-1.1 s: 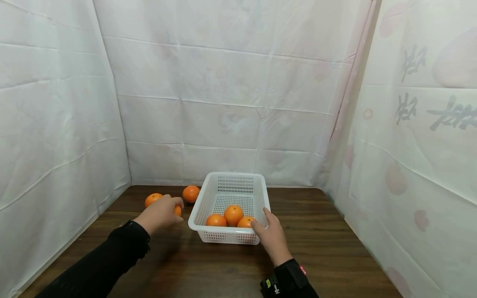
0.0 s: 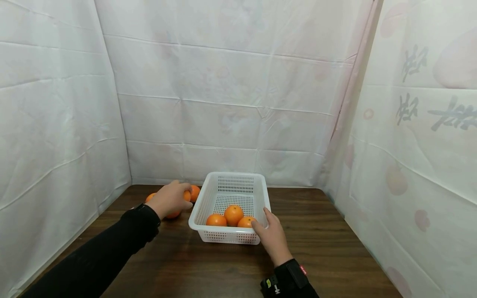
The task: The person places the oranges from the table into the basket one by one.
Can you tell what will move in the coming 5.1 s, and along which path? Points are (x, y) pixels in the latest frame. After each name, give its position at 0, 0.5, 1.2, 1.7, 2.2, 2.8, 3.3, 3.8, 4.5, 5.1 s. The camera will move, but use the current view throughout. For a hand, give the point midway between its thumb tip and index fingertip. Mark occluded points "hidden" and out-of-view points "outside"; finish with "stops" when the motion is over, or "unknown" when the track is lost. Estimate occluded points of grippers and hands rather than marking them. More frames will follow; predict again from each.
orange: (182, 197) (190, 194) (196, 192) (202, 192) (208, 192) (211, 194) (212, 195) (212, 197) stops
left hand: (189, 201) (196, 199) (203, 197) (209, 197) (214, 198) (217, 199) (220, 202) stops

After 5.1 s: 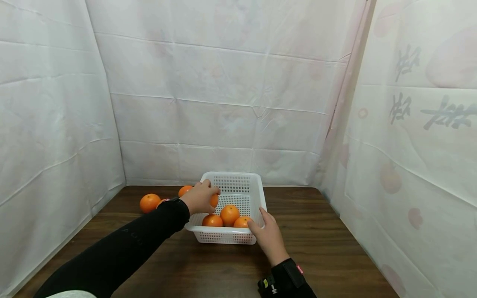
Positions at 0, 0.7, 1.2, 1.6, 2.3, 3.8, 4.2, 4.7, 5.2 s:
orange: (209, 199) (210, 200) (210, 201) (210, 203) (211, 206) (212, 214) stops

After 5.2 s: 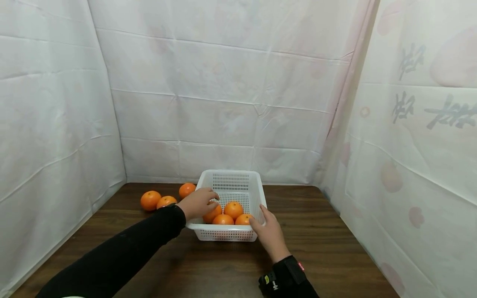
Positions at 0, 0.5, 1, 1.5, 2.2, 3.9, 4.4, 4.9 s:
orange: (151, 200) (151, 200) (151, 200) (150, 201) (148, 202) (140, 213) stops
left hand: (217, 205) (213, 204) (199, 195) (175, 182) (156, 194) (143, 209) (143, 210) (144, 213)

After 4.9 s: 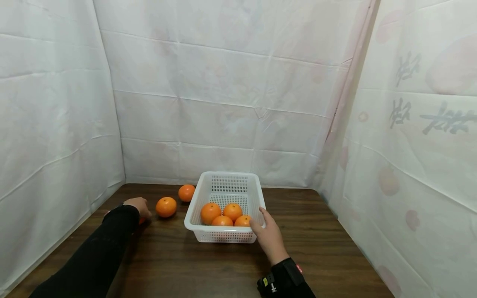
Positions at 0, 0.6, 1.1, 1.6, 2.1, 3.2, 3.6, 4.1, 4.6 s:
orange: (139, 214) (139, 214) (139, 214) (139, 215) (139, 215) (139, 215) (137, 212) (137, 200) hidden
left hand: (143, 214) (143, 213) (143, 213) (143, 212) (143, 212) (142, 213) (142, 212) (142, 203) unknown

